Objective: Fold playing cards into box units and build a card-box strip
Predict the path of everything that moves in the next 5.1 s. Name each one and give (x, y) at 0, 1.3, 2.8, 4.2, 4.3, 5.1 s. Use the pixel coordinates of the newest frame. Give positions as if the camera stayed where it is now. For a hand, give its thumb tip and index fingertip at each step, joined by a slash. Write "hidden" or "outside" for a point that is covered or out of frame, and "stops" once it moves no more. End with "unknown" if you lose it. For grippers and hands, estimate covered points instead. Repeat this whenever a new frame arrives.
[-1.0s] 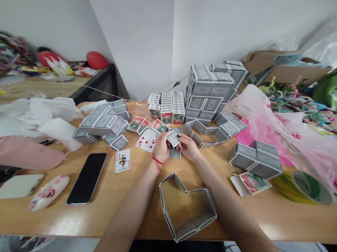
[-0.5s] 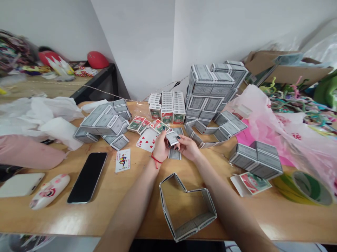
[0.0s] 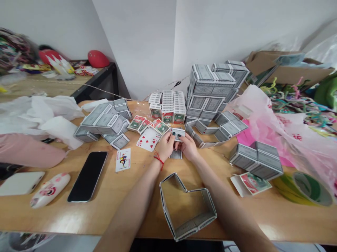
folded grey playing-card unit: (178, 135) (175, 138) (177, 142) (177, 142) (177, 142) hidden
pair of red-heart playing cards with grey backs: (149, 139) (149, 139) (148, 138) (154, 135) (152, 131) (171, 140)
left hand: (176, 134)/(174, 141) (171, 133)/(171, 138) (163, 141)/(155, 128) (147, 132)/(149, 126) (146, 131)/(147, 127) (163, 135)/(164, 130)
right hand: (179, 137)/(178, 137) (176, 140)/(175, 140) (185, 134)/(183, 132) (183, 137)/(180, 134) (183, 137)/(180, 135) (177, 138)/(179, 142)

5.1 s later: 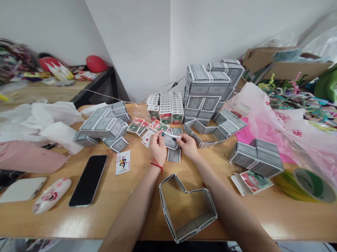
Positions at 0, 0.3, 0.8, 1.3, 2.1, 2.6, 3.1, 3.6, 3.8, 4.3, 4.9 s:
pair of red-heart playing cards with grey backs: (170, 141) (175, 140) (175, 140) (175, 139) (176, 137) (177, 139) (176, 140) (175, 140) (174, 139) (173, 137) (172, 136)
left hand: (161, 136)/(163, 132) (166, 136)/(166, 137) (168, 136)/(167, 139) (169, 137)/(167, 139) (174, 139)/(173, 142) (172, 140)/(172, 137) (172, 139)/(171, 143) (167, 136)/(168, 143) (171, 138)/(172, 140) (173, 138)/(173, 138) (167, 135)/(169, 140)
right hand: (175, 139)/(178, 142) (181, 134)/(182, 138) (181, 134)/(182, 138) (182, 133)/(181, 138) (183, 133)/(184, 135) (183, 134)/(184, 134) (181, 135)/(181, 132) (180, 136)/(180, 132) (180, 135)/(182, 132) (182, 134)/(184, 136) (180, 135)/(180, 134)

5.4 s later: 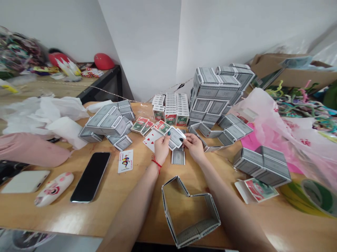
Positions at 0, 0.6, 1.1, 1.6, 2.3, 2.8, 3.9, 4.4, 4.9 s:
left hand: (170, 135)/(170, 143) (170, 136)/(172, 138) (171, 137)/(172, 136) (167, 134)/(170, 133) (170, 138)/(171, 132) (172, 138)/(174, 138) stops

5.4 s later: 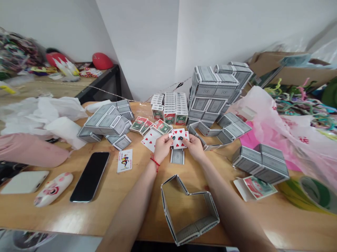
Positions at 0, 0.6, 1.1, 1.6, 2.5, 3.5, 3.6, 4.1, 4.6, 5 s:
right hand: (181, 139)/(180, 137) (183, 139)/(181, 136) (183, 138)/(181, 135) (183, 138)/(181, 135) (183, 138)/(181, 135) (181, 140)/(180, 137) (181, 140)/(180, 137) (180, 140)/(179, 139) (178, 141)/(178, 142) (177, 141)/(178, 145)

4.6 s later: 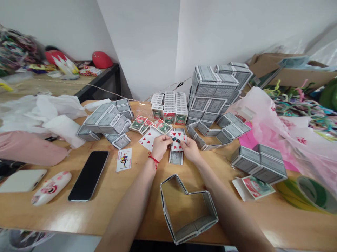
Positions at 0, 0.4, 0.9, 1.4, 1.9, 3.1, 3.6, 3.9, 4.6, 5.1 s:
left hand: (175, 139)/(172, 142) (172, 137)/(171, 142) (173, 136)/(172, 142) (173, 136)/(172, 146) (178, 141)/(176, 145) (175, 141)/(175, 146) (176, 141)/(175, 149) (177, 140)/(175, 147) (178, 141)/(178, 146) (178, 142)/(178, 148)

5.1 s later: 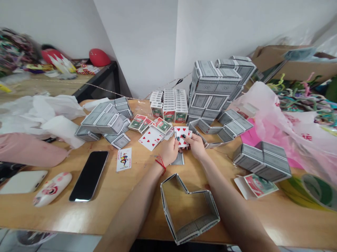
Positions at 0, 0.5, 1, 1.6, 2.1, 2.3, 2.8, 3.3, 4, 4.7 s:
left hand: (178, 140)/(179, 146) (177, 139)/(177, 146) (173, 137)/(171, 141) (172, 137)/(172, 137) (177, 140)/(179, 137) stops
right hand: (183, 136)/(183, 140) (182, 135)/(183, 141) (180, 137)/(180, 140) (181, 137)/(179, 137) (183, 136)/(183, 139) (183, 137)/(183, 131) (184, 136)/(183, 130) (185, 135)/(183, 131) stops

